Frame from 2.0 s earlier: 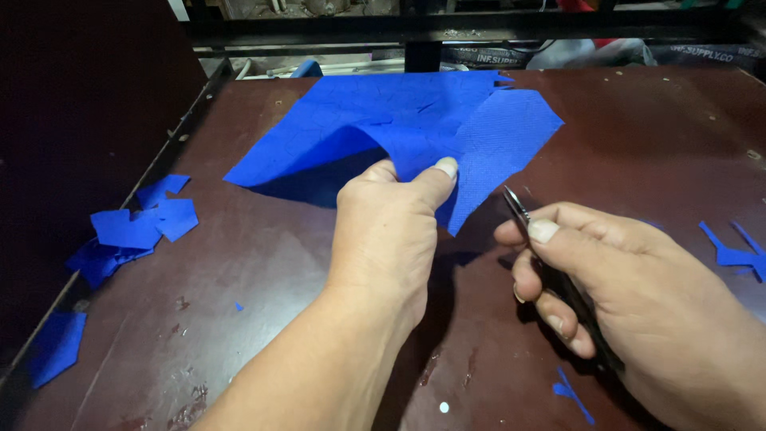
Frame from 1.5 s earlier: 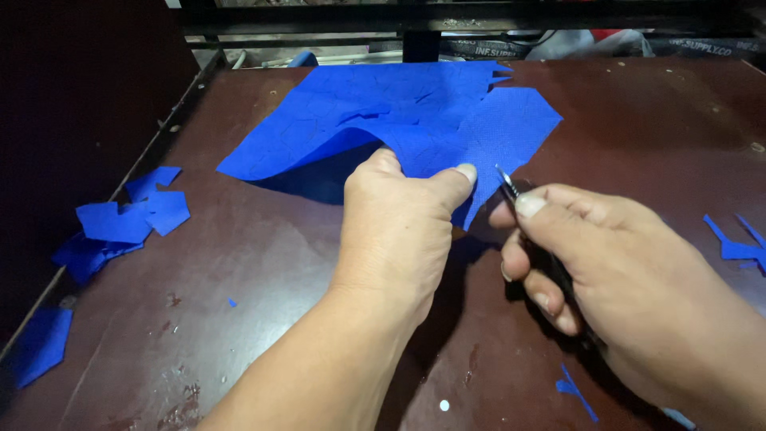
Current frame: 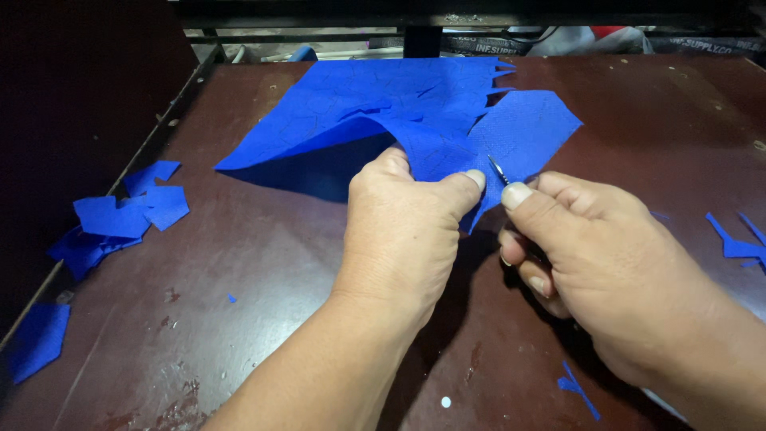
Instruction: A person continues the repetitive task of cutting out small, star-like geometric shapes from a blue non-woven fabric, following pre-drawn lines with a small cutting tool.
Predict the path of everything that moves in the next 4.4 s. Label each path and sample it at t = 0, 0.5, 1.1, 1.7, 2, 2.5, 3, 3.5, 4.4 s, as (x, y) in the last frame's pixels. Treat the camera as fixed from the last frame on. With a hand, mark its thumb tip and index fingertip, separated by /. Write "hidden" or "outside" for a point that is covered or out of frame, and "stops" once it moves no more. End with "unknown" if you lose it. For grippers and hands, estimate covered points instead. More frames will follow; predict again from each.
large blue fabric sheet: (395, 117) (394, 119) (401, 116) (412, 114) (413, 119) (412, 116) (398, 117) (469, 110) (470, 117)
black thread snips: (527, 227) (523, 218) (524, 222) (529, 219) (566, 236) (643, 288) (519, 63) (554, 145) (545, 165)
small blue fabric cutout: hidden hidden hidden hidden (597, 153) (575, 225) (572, 229) (572, 229) hidden
left hand: (477, 178)/(466, 164) (485, 191)/(477, 171) (490, 195)/(482, 177) (503, 203)/(493, 186) (497, 201)/(482, 185) (494, 198)/(484, 170) (488, 218)/(482, 188) (412, 148)/(323, 87) (457, 179)/(440, 181)
right hand: (507, 191)/(514, 234) (511, 178)/(513, 237) (513, 179)/(514, 240) (516, 178)/(516, 237) (552, 182)/(525, 211) (622, 228)/(555, 291) (515, 92)/(478, 68) (558, 162)/(534, 138) (559, 178)/(584, 180)

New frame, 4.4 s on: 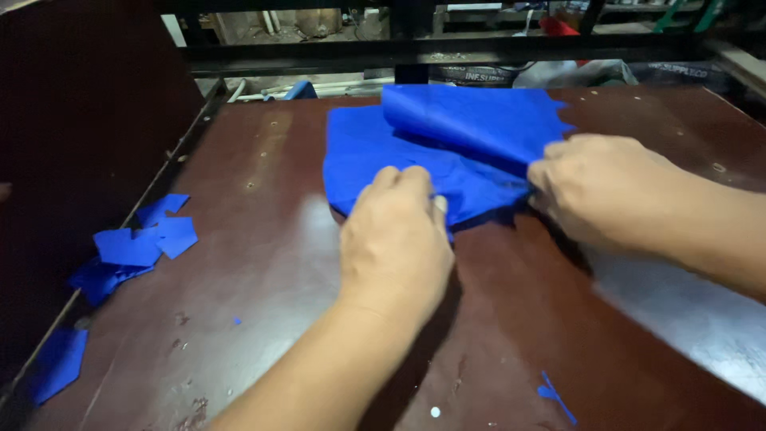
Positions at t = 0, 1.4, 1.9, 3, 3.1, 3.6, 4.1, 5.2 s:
large blue fabric sheet: (445, 150) (572, 221) (476, 280) stops
black thread snips: (522, 188) (552, 265) (534, 128) (492, 159) (492, 157) (502, 162) (491, 171) (474, 205)
small blue fabric cutout: hidden (450, 102) (412, 159) (416, 148) (416, 151) (406, 161) (419, 175) (397, 171)
left hand: (439, 204)/(424, 206) (435, 129)/(428, 148) (413, 182)/(414, 176) (417, 172)/(392, 193) (417, 175)/(392, 194) (392, 181)/(389, 157) (409, 174)/(395, 194) (395, 178)/(387, 180)
right hand: (535, 200)/(558, 202) (573, 275)/(609, 284) (483, 135)/(481, 134) (444, 149)/(452, 159) (445, 152)/(455, 159) (473, 131)/(456, 150) (461, 131)/(445, 142) (456, 162)/(430, 172)

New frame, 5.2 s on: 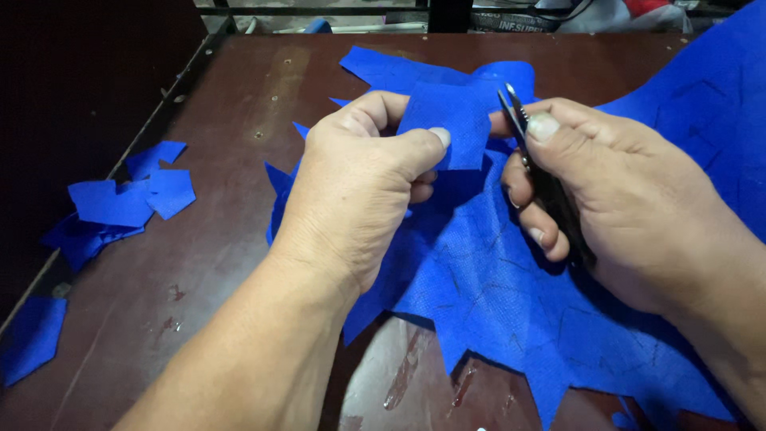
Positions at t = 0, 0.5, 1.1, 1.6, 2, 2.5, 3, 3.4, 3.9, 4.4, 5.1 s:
black thread snips: (545, 177) (545, 179) (543, 180) (549, 172) (546, 151) (551, 149) (543, 173) (536, 176) (540, 145) (536, 181) (530, 182)
small blue fabric cutout: (446, 126) (449, 122) (451, 124) (460, 135) (482, 169) (467, 138) (447, 120) (459, 129) (471, 140) (435, 98) (449, 108)
left hand: (445, 135)/(435, 138) (444, 125)/(442, 136) (448, 123)/(438, 124) (449, 125)/(434, 150) (477, 165)/(475, 177) (462, 122)/(416, 155) (436, 102)/(400, 145) (446, 115)/(408, 153) (470, 139)/(463, 144) (438, 108)/(425, 137) (453, 122)/(432, 156)
right hand: (529, 117)/(488, 130) (527, 118)/(488, 146) (523, 123)/(493, 153) (539, 107)/(502, 137) (494, 172)/(499, 131) (497, 160)/(514, 134) (530, 117)/(488, 138) (522, 119)/(496, 185) (499, 151)/(497, 126) (521, 121)/(473, 144) (509, 134)/(479, 173)

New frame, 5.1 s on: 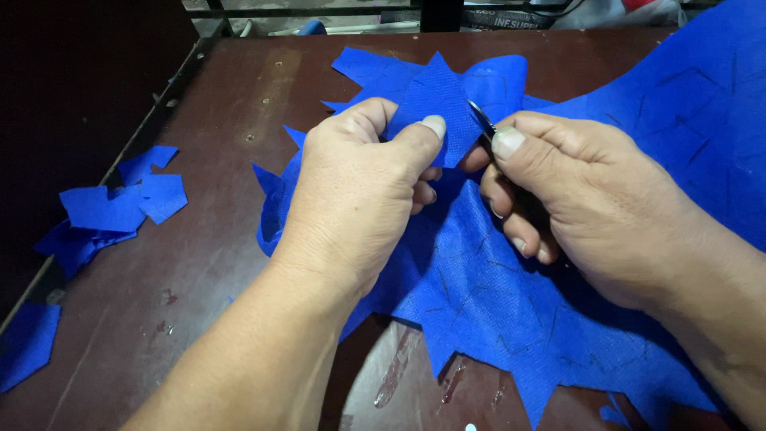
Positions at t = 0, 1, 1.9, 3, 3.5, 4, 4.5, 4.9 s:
black thread snips: (517, 180) (519, 181) (521, 180) (563, 147) (550, 168) (505, 191) stops
small blue fabric cutout: (434, 108) (440, 107) (460, 125) (475, 142) (437, 103) (418, 88) (426, 90) (425, 91)
left hand: (439, 122)/(419, 156) (444, 121)/(427, 157) (463, 141)/(432, 174) (458, 128)/(444, 153) (416, 114)/(403, 132) (392, 102)/(387, 115) (400, 104)/(397, 114) (400, 107)/(394, 113)
right hand: (496, 133)/(467, 172) (492, 130)/(495, 185) (496, 130)/(495, 174) (505, 140)/(529, 117) (525, 106)/(478, 142) (483, 149)/(441, 188) (484, 137)/(457, 184) (483, 134)/(455, 186)

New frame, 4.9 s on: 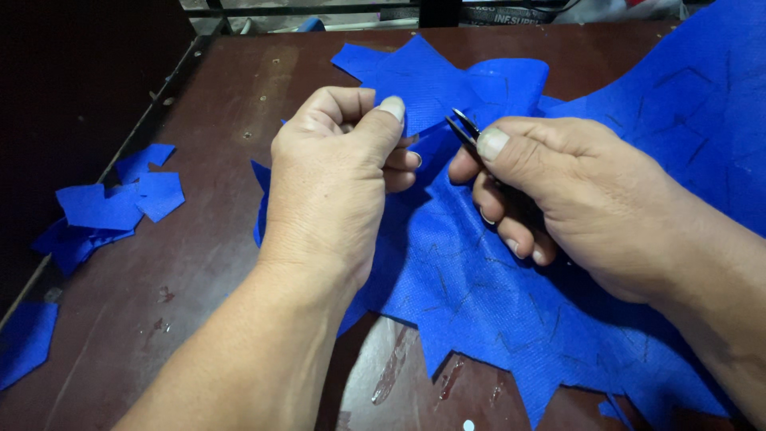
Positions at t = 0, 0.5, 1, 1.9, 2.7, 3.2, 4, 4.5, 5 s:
black thread snips: (505, 186) (504, 182) (505, 182) (505, 182) (507, 181) (552, 160) (519, 177) (499, 189) (503, 187)
small blue fabric cutout: (421, 85) (424, 87) (422, 86) (436, 94) (450, 101) (450, 132) (428, 119) (433, 124) (442, 109)
left hand: (396, 102)/(391, 108) (403, 105)/(393, 107) (401, 104)/(390, 108) (413, 110)/(402, 113) (431, 124)/(417, 124) (410, 140)/(430, 105) (401, 111)/(400, 104) (415, 111)/(409, 106) (424, 113)/(413, 115)
right hand: (480, 129)/(453, 182) (482, 130)/(456, 179) (483, 129)/(456, 180) (480, 133)/(461, 178) (479, 139)/(465, 177) (508, 109)/(492, 120) (499, 123)/(461, 164) (468, 142)/(446, 193) (470, 137)/(453, 188)

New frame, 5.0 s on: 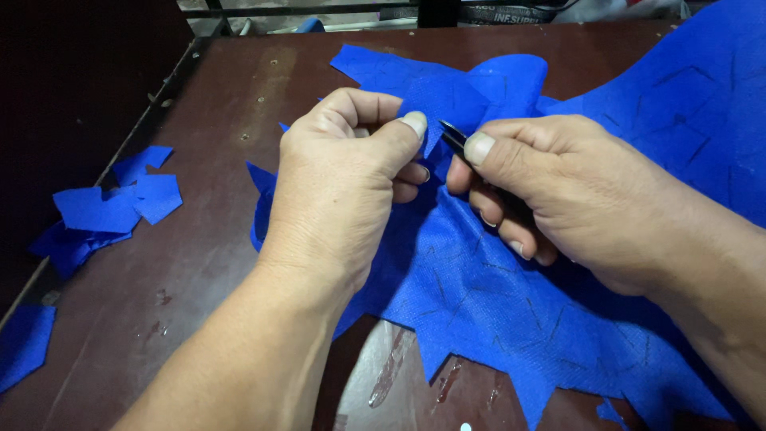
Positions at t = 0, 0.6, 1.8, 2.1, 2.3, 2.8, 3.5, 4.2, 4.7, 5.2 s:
black thread snips: (500, 188) (489, 183) (506, 185) (506, 187) (505, 185) (501, 185) (517, 152) (499, 186) (501, 181) (495, 183)
small blue fabric cutout: (439, 110) (443, 111) (431, 99) (431, 92) (448, 104) (447, 103) (452, 132) (419, 94) (423, 101) (433, 104)
left hand: (421, 114)/(411, 116) (423, 120)/(411, 115) (419, 118)/(396, 108) (413, 115)/(390, 109) (430, 123)/(408, 116) (428, 117)/(409, 121) (448, 134)/(429, 149) (427, 130)/(410, 131) (433, 127)/(423, 143) (442, 128)/(411, 162)
right hand: (467, 138)/(451, 189) (461, 144)/(454, 195) (476, 130)/(482, 202) (475, 131)/(452, 180) (469, 132)/(477, 199) (465, 137)/(471, 193) (459, 166)/(478, 173) (472, 134)/(448, 176) (476, 123)/(449, 174) (467, 138)/(459, 177)

